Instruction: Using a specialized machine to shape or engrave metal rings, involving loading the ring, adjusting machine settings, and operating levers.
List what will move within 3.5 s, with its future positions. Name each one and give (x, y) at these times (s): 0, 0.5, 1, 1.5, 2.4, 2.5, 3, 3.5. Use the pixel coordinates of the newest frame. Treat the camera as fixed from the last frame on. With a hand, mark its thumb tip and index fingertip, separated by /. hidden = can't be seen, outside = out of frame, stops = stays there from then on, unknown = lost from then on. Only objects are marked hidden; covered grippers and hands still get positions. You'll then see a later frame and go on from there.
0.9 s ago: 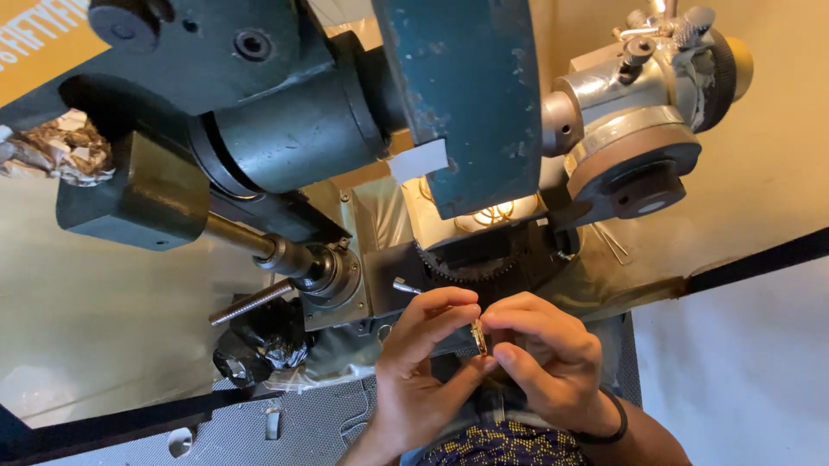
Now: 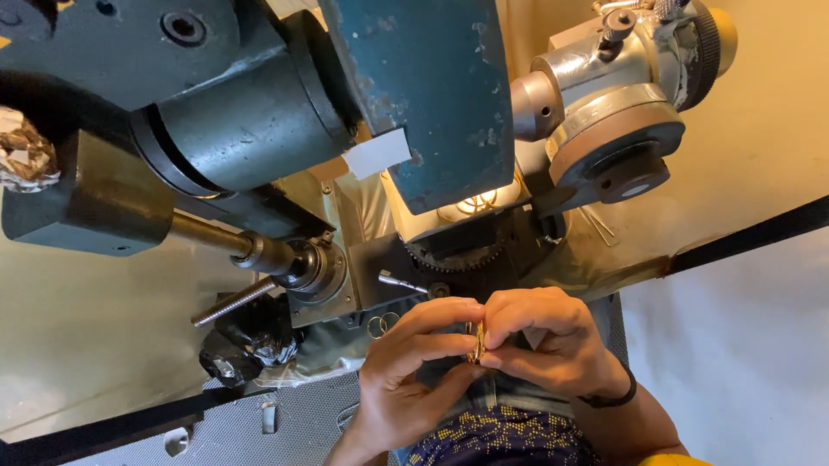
gold metal ring: (478, 342) (480, 345) (475, 324) (473, 323) (477, 321) (477, 320) (477, 320) hidden
left hand: (487, 363)/(476, 342) (485, 366)/(480, 348) (477, 337)/(478, 327) (480, 339)/(461, 315) (468, 342)/(467, 333) (476, 347)/(472, 340) (486, 346)/(475, 322) (430, 184)/(417, 146)
right hand: (484, 355)/(488, 349) (485, 357)/(493, 354) (480, 342)/(488, 329) (477, 348)/(485, 324) (494, 304)/(482, 299) (491, 303)/(481, 298) (492, 300)/(481, 291) (792, 32)/outside

